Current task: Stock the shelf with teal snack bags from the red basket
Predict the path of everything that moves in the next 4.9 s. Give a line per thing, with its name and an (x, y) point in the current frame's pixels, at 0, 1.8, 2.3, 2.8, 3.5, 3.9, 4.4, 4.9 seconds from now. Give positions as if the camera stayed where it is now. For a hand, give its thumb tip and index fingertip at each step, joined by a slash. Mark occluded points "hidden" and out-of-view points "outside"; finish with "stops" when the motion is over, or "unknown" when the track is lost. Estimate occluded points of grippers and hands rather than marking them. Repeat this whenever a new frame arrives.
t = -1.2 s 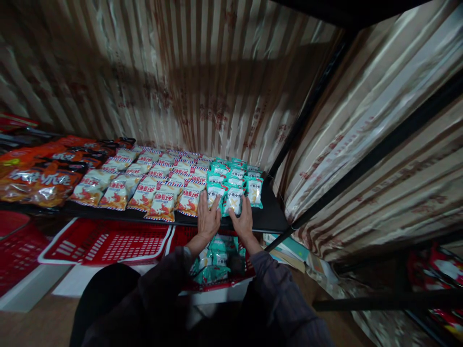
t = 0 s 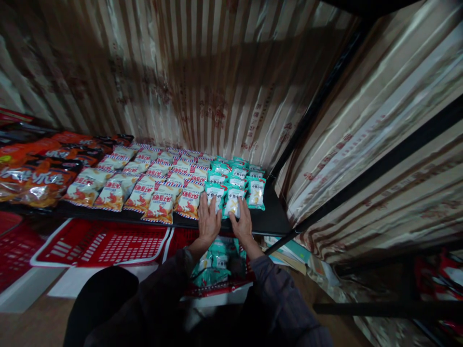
teal snack bag: hidden (220, 251) (219, 250) (218, 256) (216, 259) (216, 261) (217, 265) (216, 252)
left hand: (219, 210)/(214, 196) (219, 266)/(216, 260) (216, 254)/(216, 246) unknown
right hand: (231, 212)/(238, 198) (229, 256)/(228, 240) (227, 256)/(226, 241) (234, 266)/(223, 244) (231, 241)/(230, 237) (230, 231)/(228, 233) (225, 228)/(224, 225) (231, 278)/(232, 281)

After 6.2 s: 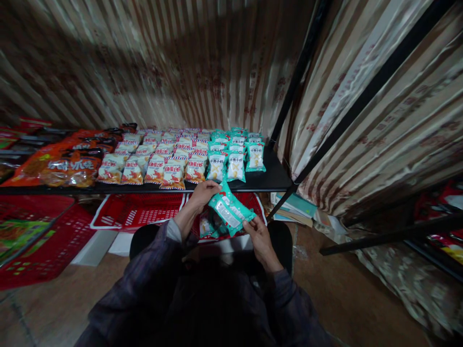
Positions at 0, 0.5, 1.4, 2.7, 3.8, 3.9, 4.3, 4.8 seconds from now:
right hand: (242, 221)/(242, 216) (246, 216)/(249, 217) (247, 217)/(246, 216) (236, 231)/(221, 229) (239, 222)/(241, 217) (241, 219)/(241, 212) (242, 195)/(241, 192) (244, 191)/(245, 192)

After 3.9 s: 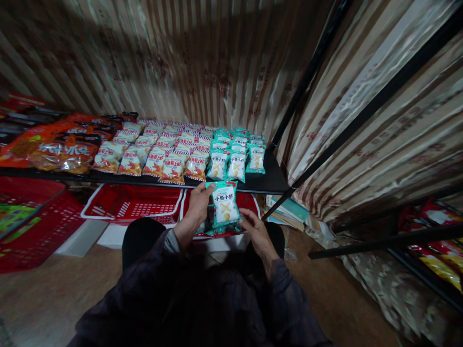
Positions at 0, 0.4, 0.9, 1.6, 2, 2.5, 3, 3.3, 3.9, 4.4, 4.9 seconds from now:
teal snack bag: (225, 205) (228, 210) (232, 207) (232, 202) (223, 198) (218, 189) (225, 188) (233, 191) (247, 194) (263, 179) (259, 161)
left hand: (219, 185)/(213, 188) (228, 188)/(222, 192) (228, 191)/(226, 192) (229, 208)/(226, 204) (221, 203)/(219, 201) (218, 192)/(215, 192) (222, 191)/(221, 191) (232, 191)/(228, 189) (248, 193)/(241, 191) (260, 177)/(252, 174) (257, 169)/(249, 160)
right hand: (240, 218)/(240, 211) (243, 194)/(241, 192) (245, 191)/(246, 192) (244, 187)/(245, 186) (238, 185)/(237, 185) (229, 203)/(232, 200) (235, 203)/(238, 200) (243, 205)/(244, 202) (257, 209)/(255, 202) (266, 186)/(268, 180) (263, 169)/(265, 164)

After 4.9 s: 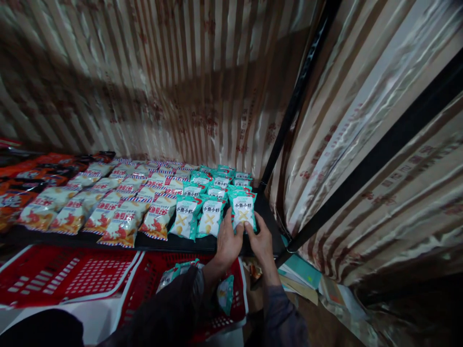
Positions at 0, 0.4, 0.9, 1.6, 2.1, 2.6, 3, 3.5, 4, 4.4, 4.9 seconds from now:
teal snack bag: (243, 210) (242, 213) (242, 214) (243, 213) (241, 213) (243, 213) (243, 216) (242, 218) (242, 220) (242, 220) (239, 227)
left hand: (239, 223)/(231, 208) (242, 224)/(231, 211) (244, 225)/(230, 212) (241, 226)/(230, 208) (240, 226)/(229, 208) (241, 229)/(231, 209) (242, 233)/(235, 213) (242, 259)/(240, 231) (242, 263)/(241, 236) (241, 268)/(242, 238) (230, 283)/(240, 266)
right hand: (248, 222)/(253, 212) (247, 224)/(248, 215) (247, 224)/(251, 211) (246, 216)/(253, 206) (244, 216)/(250, 206) (246, 216)/(253, 206) (246, 217)/(254, 207) (244, 219)/(253, 208) (243, 222)/(255, 210) (243, 223)/(255, 212) (252, 234)/(259, 219)

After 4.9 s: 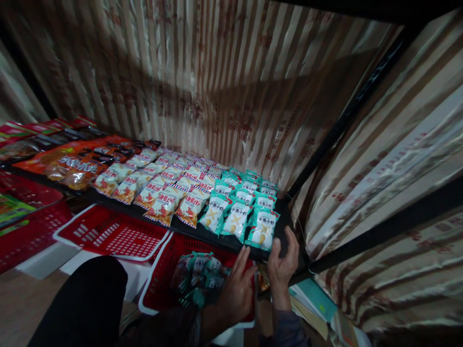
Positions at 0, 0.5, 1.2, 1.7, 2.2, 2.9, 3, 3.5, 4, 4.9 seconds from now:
left hand: (247, 282)/(258, 268) (193, 238)/(200, 224) (191, 231)/(193, 211) (166, 218)/(172, 209) (165, 214)/(164, 199) (161, 214)/(162, 200) (158, 213)/(162, 200) (127, 190)/(116, 180) (126, 190)/(114, 180) (79, 170)/(65, 169)
right hand: (277, 241)/(284, 229) (199, 247)/(203, 231) (192, 206)/(197, 202) (181, 210)/(192, 200) (164, 210)/(174, 201) (171, 214)/(175, 201) (170, 215)/(175, 201) (170, 218)/(176, 202) stops

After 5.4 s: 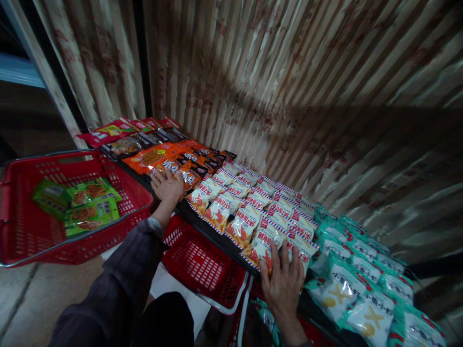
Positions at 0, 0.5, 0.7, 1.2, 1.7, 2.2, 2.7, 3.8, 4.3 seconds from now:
left hand: (178, 173)/(166, 169) (178, 172)/(165, 168) (177, 173)/(165, 168) (171, 172)/(162, 167) (238, 216)/(233, 198) (263, 255)/(267, 236) (268, 253)/(269, 234) (319, 285)/(318, 261) (314, 283)/(317, 261)
right hand: (262, 260)/(274, 242) (262, 260)/(273, 242) (262, 260)/(273, 242) (261, 259)/(272, 241) (260, 255)/(269, 238) (266, 256)/(272, 236) (275, 261)/(282, 245) (330, 298)/(331, 274) (324, 295)/(328, 272)

